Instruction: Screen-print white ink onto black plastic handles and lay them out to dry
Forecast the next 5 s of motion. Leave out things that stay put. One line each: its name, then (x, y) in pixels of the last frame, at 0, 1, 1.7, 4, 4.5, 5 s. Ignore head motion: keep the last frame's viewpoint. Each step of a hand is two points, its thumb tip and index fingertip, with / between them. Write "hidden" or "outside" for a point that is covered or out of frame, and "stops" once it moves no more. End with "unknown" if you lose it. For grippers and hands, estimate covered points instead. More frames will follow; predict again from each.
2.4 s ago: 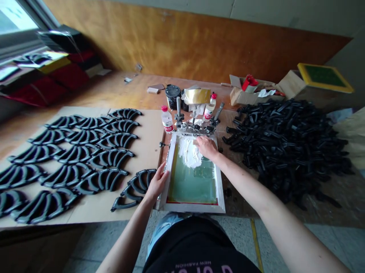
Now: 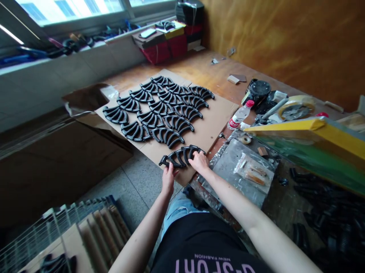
black plastic handle: (164, 162) (186, 154) stops
bunch of black plastic handles: (184, 156) (184, 149) (186, 147) (223, 101) stops
left hand: (172, 163)/(174, 162) (181, 160)/(180, 157) (186, 157)/(184, 154) unknown
right hand: (190, 159)/(194, 155) (196, 157)/(197, 154) (195, 156)/(196, 152) (213, 106)/(217, 103) (212, 143)/(211, 141) (309, 239)/(304, 224)

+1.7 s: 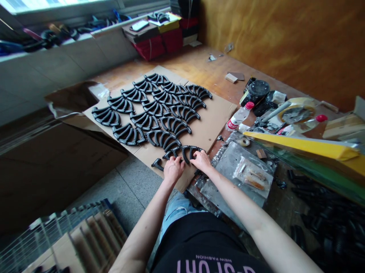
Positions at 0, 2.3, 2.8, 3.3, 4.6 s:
bunch of black plastic handles: (184, 153) (221, 101) stops
black plastic handle: hidden hidden hidden (320, 251) (276, 187)
right hand: (192, 160)/(194, 156) (211, 107)/(215, 103) (211, 147)/(209, 145) (307, 242)/(302, 227) (268, 180)/(266, 183)

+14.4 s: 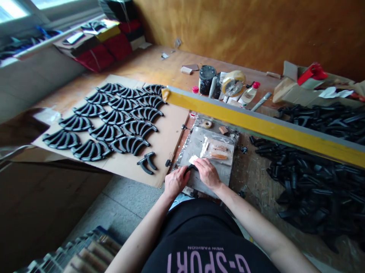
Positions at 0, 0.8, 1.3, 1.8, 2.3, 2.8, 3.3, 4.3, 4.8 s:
black plastic handle: (144, 166) (144, 166) (148, 155) (185, 170) (184, 170) (186, 171) (184, 171) (185, 171) (203, 167)
black plastic handle: (189, 168) (144, 163) stops
white wiping tissue: (194, 160) (202, 154) (201, 157) (190, 158) (193, 168) (197, 174) (194, 174) (257, 130) hidden
left hand: (189, 172)/(188, 167) (162, 156)/(157, 158) (151, 159)/(147, 162) (184, 176)/(182, 176) (184, 175)/(182, 177) (184, 176)/(182, 177) (184, 176)/(182, 177) (186, 176)/(182, 178) (202, 171)/(199, 173)
right hand: (197, 166)/(191, 162) (208, 157)/(204, 153) (207, 158)/(205, 154) (197, 164)/(188, 159) (197, 178)/(187, 173) (204, 176)/(194, 174) (192, 170)/(195, 168) (265, 130)/(264, 127) unknown

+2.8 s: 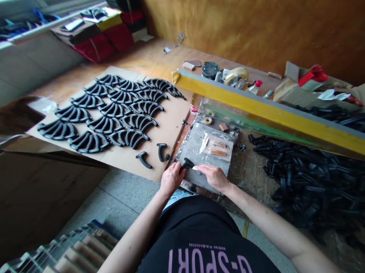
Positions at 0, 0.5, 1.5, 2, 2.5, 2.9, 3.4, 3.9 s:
yellow-edged screen printing frame: (262, 114) (262, 114) (262, 114) (262, 114) (262, 114) (262, 114) (262, 114) (209, 156)
black plastic handle: (186, 165) (184, 165) (184, 165) (203, 161) (209, 166) (209, 166) (209, 166) hidden
black plastic handle: (143, 159) (143, 159) (143, 159) (143, 159) (143, 159) (148, 151) hidden hidden
black plastic handle: hidden hidden hidden hidden (251, 149) (249, 157) (212, 144) hidden
white wiping tissue: (196, 168) (194, 169) (257, 128) hidden hidden hidden hidden hidden
left hand: (184, 169)/(181, 171) (183, 170)/(181, 171) (185, 170)/(181, 172) (201, 165)/(198, 168) (179, 162)/(178, 162) (152, 155)/(149, 156) (175, 126)/(172, 124) (181, 130)/(187, 137)
right hand: (204, 170)/(194, 168) (191, 165)/(195, 163) (264, 128)/(263, 125) unknown

